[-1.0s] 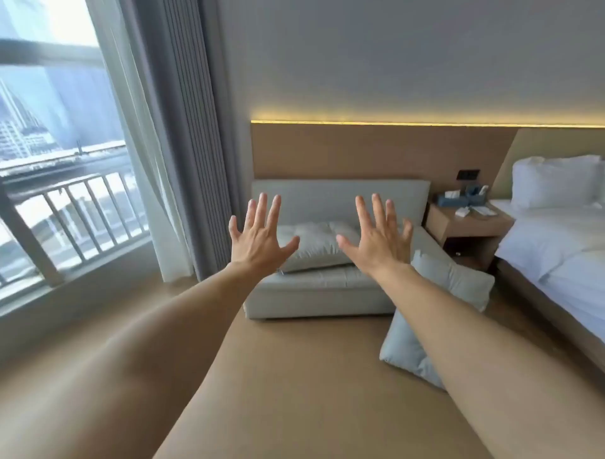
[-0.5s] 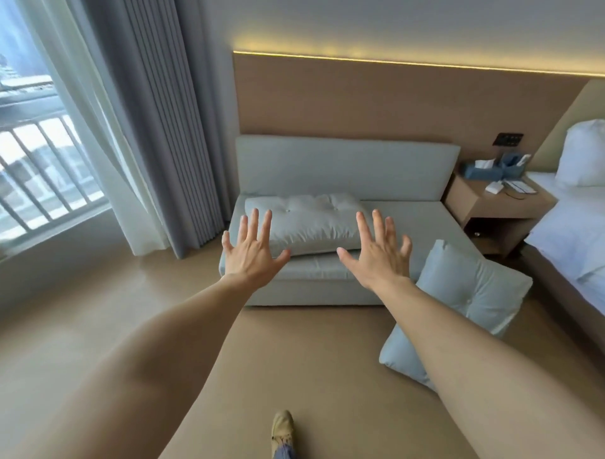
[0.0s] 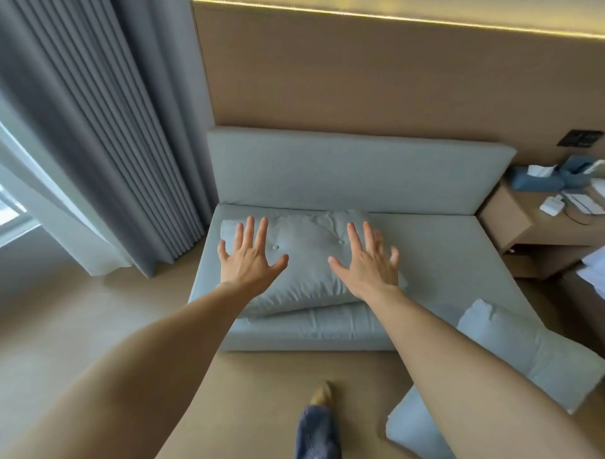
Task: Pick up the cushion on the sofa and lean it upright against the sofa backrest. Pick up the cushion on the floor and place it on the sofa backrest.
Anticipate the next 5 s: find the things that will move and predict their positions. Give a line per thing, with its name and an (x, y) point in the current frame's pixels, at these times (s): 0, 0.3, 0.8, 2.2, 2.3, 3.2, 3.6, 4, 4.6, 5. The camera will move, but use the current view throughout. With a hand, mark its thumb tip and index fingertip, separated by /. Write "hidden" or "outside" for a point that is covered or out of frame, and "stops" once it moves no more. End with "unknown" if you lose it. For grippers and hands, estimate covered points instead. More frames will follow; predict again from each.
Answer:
grey buttoned cushion: (308, 260) (308, 260) (310, 264) (283, 188) (283, 189) stops
grey buttoned cushion: (506, 369) (506, 369) (506, 369) (506, 369) (506, 369) (506, 369) (506, 369) (506, 369) (446, 385) (443, 384)
left hand: (286, 253)/(263, 217) (298, 216)/(281, 198) (283, 223)/(266, 221) (253, 157)/(248, 151) (261, 159)/(252, 143) (377, 196)/(376, 187) (533, 322)/(525, 307) (574, 360)/(554, 314) (533, 376)/(537, 354) (521, 376)/(523, 348)
right hand: (332, 256)/(352, 224) (318, 217)/(328, 200) (315, 224)/(319, 213) (296, 169)/(306, 158) (296, 170)/(307, 152) (369, 214)/(384, 210) (531, 345)/(548, 350) (568, 396)/(575, 392) (533, 429)/(553, 426) (534, 431)/(546, 432)

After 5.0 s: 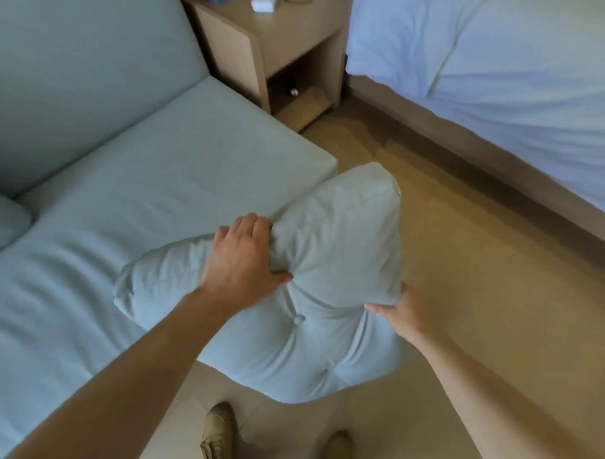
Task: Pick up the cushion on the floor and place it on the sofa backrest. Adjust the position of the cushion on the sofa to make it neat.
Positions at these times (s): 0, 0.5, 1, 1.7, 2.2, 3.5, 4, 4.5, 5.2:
grey buttoned cushion: (11, 221) (11, 221) (11, 221) (11, 221) (11, 221) outside outside outside outside
grey buttoned cushion: (298, 298) (190, 126) (80, 44) (110, 95) (121, 102) stops
left hand: (287, 280)/(264, 239) outside outside outside outside outside outside outside outside
right hand: (364, 307)/(377, 293) outside outside (11, 47)/outside outside outside outside outside (162, 70)/(173, 108)

